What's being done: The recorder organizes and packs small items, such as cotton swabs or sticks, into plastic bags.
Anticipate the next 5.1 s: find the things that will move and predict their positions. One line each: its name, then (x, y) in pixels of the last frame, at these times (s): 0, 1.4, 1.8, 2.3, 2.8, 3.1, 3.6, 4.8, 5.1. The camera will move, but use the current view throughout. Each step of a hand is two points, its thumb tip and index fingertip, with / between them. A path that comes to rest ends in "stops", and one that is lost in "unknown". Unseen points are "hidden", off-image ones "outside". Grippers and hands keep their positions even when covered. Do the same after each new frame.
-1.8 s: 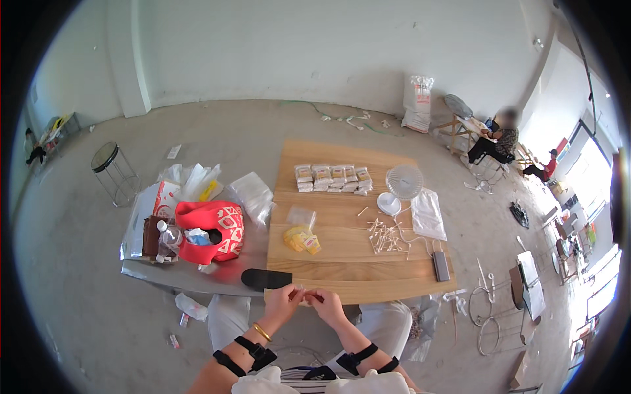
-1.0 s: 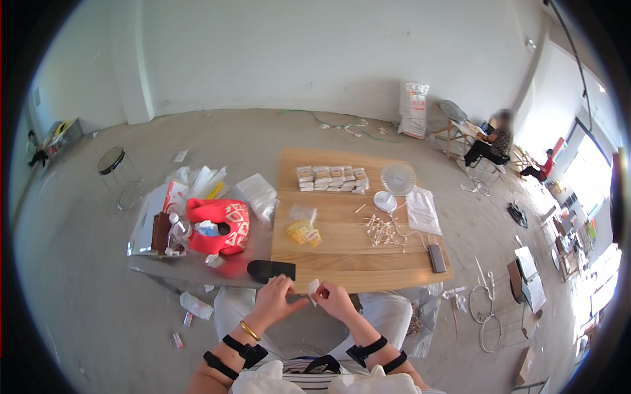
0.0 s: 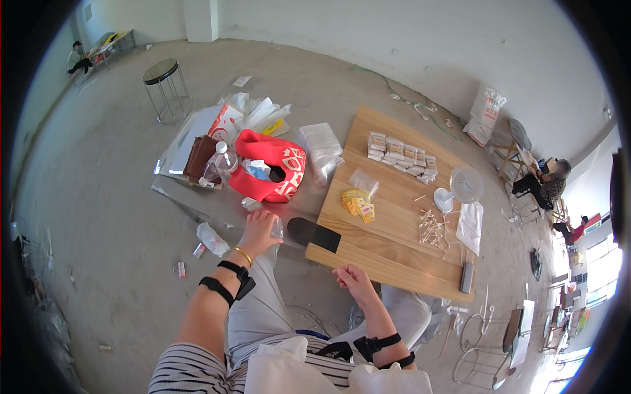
small clear plastic bag: (277, 229) hidden (303, 226) stops
bunch of loose cotton swabs: (432, 229) (432, 229) (432, 229) (432, 229) (429, 233) (429, 234) (432, 232) (393, 242) (391, 244)
left hand: (283, 242)/(279, 219) (316, 247)/(325, 219) (354, 263)/(360, 254) (349, 264)/(357, 257) (349, 263)/(357, 256) (348, 263)/(356, 256) (348, 263)/(357, 256) (363, 261)/(375, 236) (370, 254)/(378, 233)
right hand: (337, 270)/(333, 273) (341, 277)/(337, 278) (399, 250)/(401, 250) (411, 211)/(412, 197) (425, 241)/(424, 222) (420, 246)/(421, 221) (420, 233)/(422, 226) (381, 256)/(394, 237) (385, 260)/(396, 240)

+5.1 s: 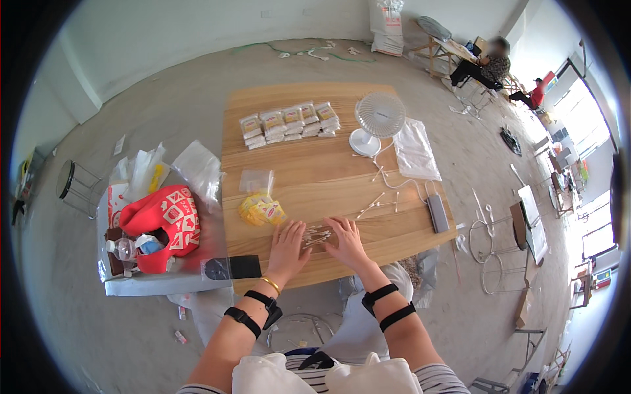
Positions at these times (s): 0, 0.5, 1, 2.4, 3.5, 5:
right hand: (330, 244)/(329, 218) (363, 212)/(361, 207) (383, 219)/(395, 211) (374, 175)/(386, 170) (344, 185)/(345, 183) (317, 229)/(312, 224)

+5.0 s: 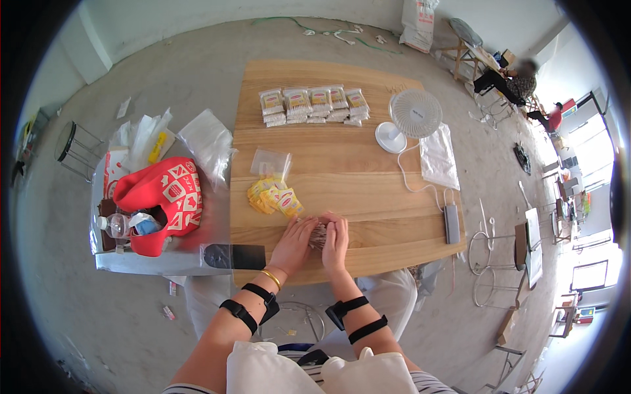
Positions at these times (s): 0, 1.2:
left hand: (307, 244)/(315, 221) (297, 253)/(302, 223)
right hand: (330, 223)/(324, 218) (341, 228)/(339, 223)

